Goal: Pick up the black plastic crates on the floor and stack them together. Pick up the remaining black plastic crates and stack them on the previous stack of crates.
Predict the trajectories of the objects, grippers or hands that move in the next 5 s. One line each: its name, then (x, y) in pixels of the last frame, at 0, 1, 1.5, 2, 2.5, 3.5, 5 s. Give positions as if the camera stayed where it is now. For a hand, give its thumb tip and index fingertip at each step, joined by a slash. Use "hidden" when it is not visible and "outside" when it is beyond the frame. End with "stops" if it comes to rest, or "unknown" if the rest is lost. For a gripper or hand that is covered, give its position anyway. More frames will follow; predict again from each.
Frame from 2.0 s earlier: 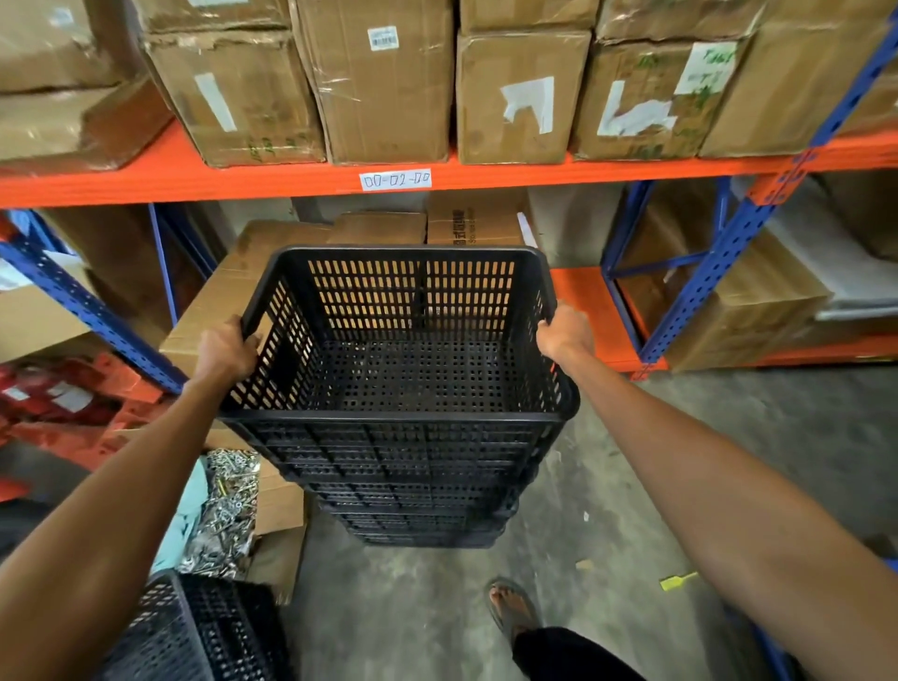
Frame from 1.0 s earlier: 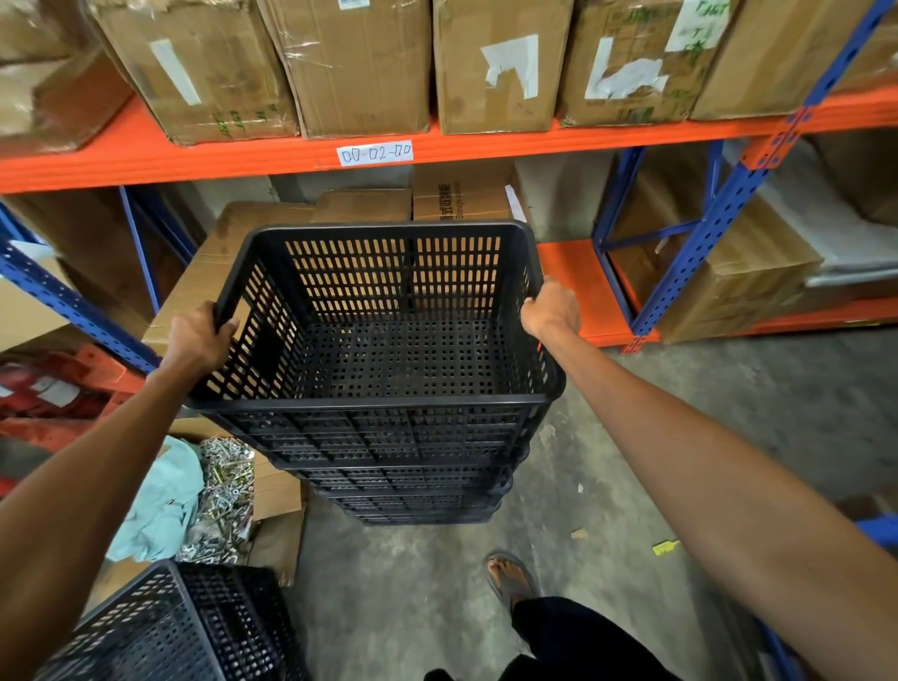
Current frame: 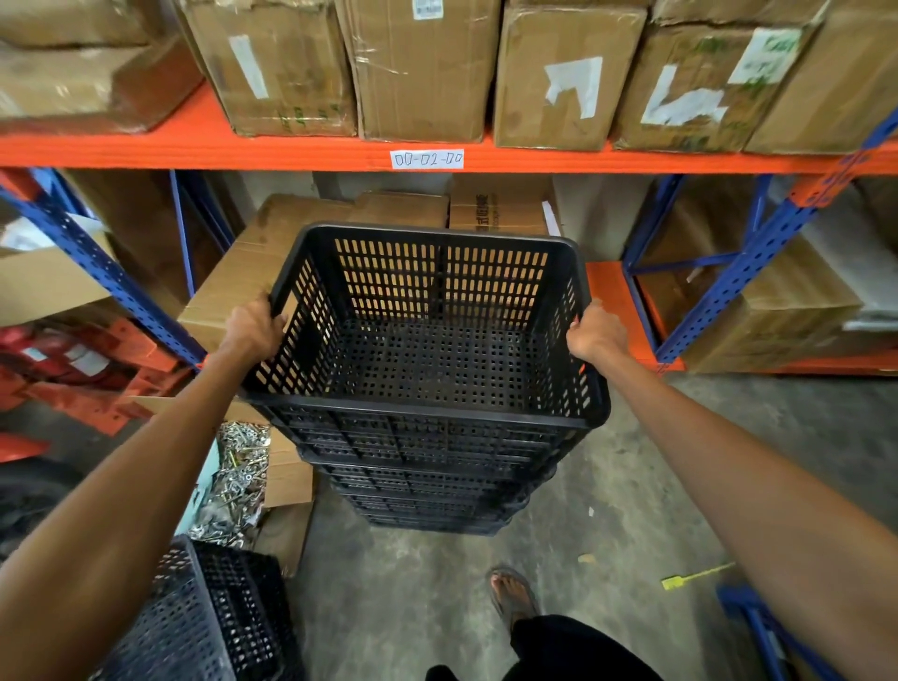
black plastic crate: (428, 351) (430, 338) (428, 336) (432, 334) (418, 384) stops
black plastic crate: (180, 618) (180, 618) (180, 618) (180, 618) (180, 618) outside outside
left hand: (284, 312)/(269, 304) (300, 311)/(292, 252) (307, 295)/(293, 253) (312, 292)/(297, 252) (267, 299)/(269, 283) outside outside
right hand: (579, 324)/(594, 311) (542, 329)/(581, 280) (555, 318)/(585, 281) (560, 319)/(587, 281) (444, 313)/(460, 272) (186, 627)/(228, 590) outside

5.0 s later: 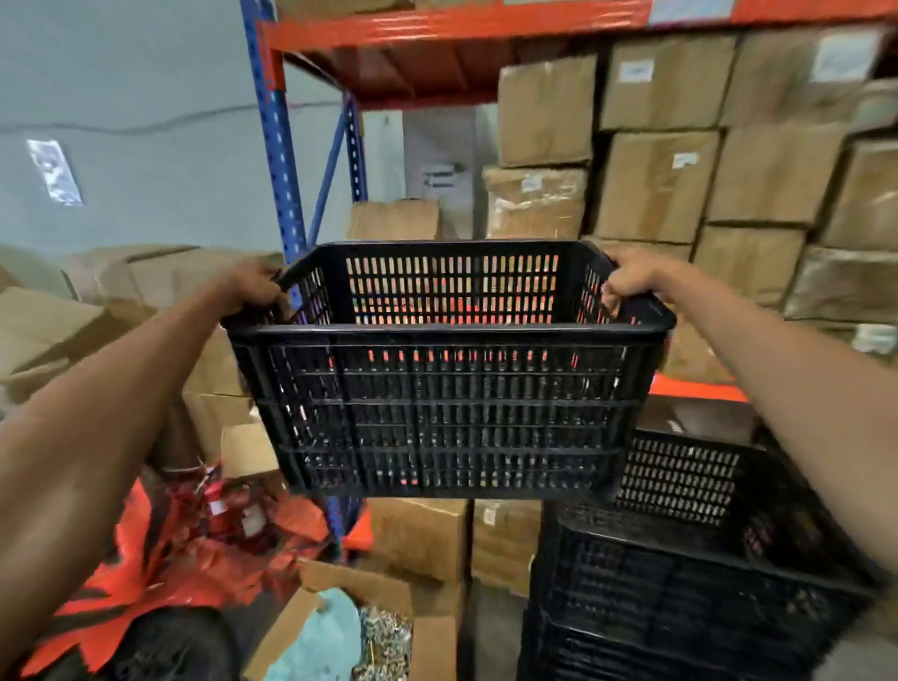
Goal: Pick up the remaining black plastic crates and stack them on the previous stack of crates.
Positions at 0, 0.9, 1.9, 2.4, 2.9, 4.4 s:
black plastic crate: (449, 365) (690, 409) (726, 441) (729, 435) (733, 431) (788, 498)
left hand: (274, 315)/(287, 302) (556, 343)/(546, 332) (591, 366)/(579, 354) (581, 368)/(573, 355) (592, 377)/(577, 328) (354, 451)/(350, 447)
right hand: (619, 308)/(609, 296) (845, 369)/(829, 358) (876, 406)/(860, 391) (868, 396)/(868, 380) (846, 391)/(859, 365) (454, 431)/(453, 397)

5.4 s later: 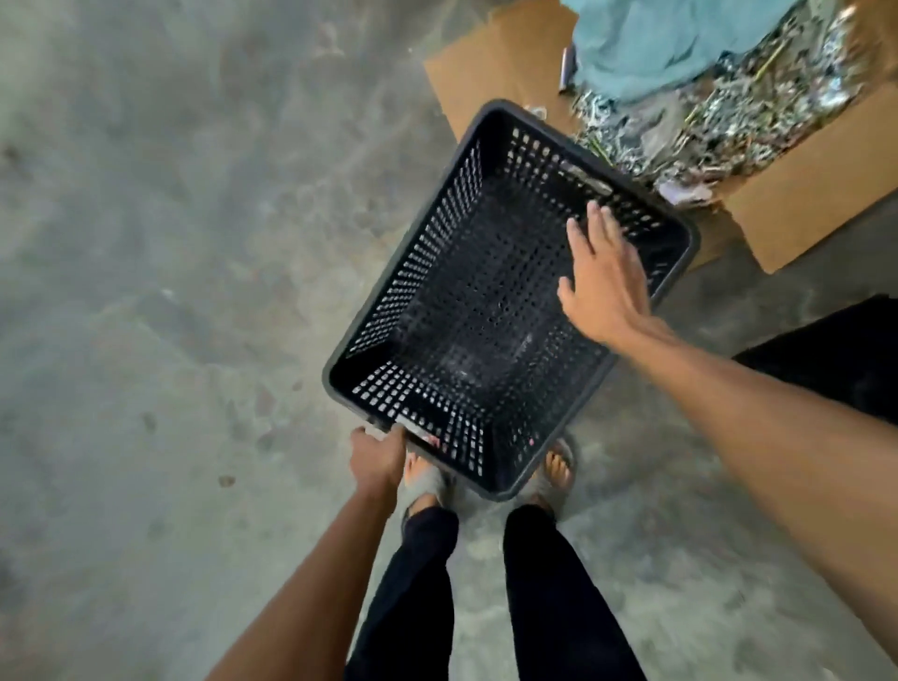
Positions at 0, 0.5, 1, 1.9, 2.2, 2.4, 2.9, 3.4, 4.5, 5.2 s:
black plastic crate: (498, 298) (494, 298) (508, 247) hidden hidden hidden hidden hidden hidden hidden
left hand: (401, 425)/(371, 432) (422, 424)/(417, 432) (275, 298)/(273, 307) unknown
right hand: (566, 275)/(582, 214) (572, 167)/(580, 158) (740, 103)/(778, 124) unknown

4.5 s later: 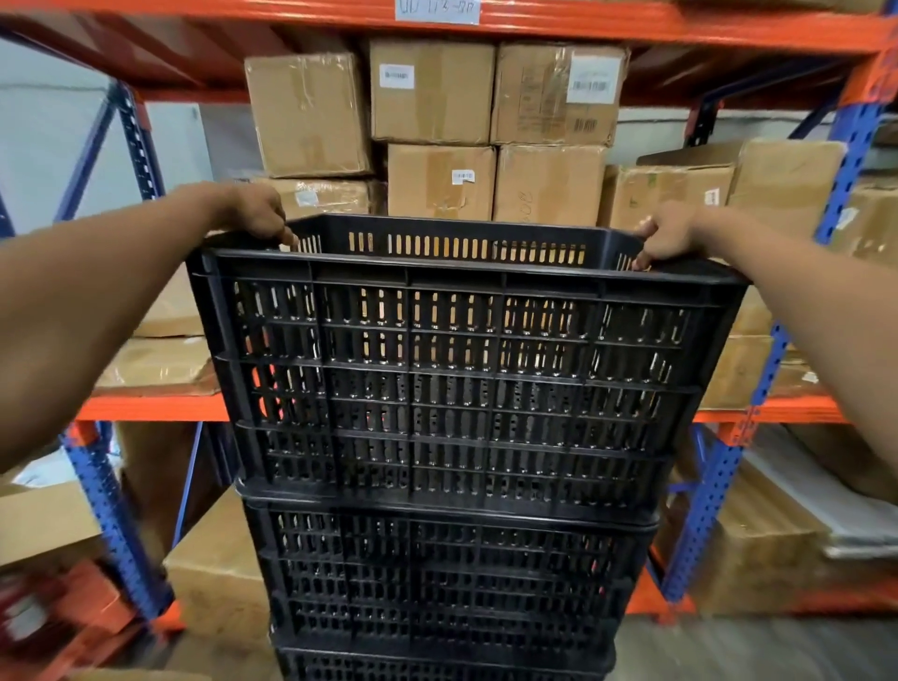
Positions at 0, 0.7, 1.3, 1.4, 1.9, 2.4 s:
left hand: (297, 243)/(282, 246) (282, 252)/(299, 234) (288, 242)/(294, 223) (306, 242)/(304, 221) (315, 241)/(301, 208) (304, 238)/(294, 226)
right hand: (632, 267)/(638, 249) (629, 268)/(643, 252) (644, 266)/(639, 259) (628, 266)/(638, 257) (593, 269)/(625, 255) (608, 247)/(630, 250)

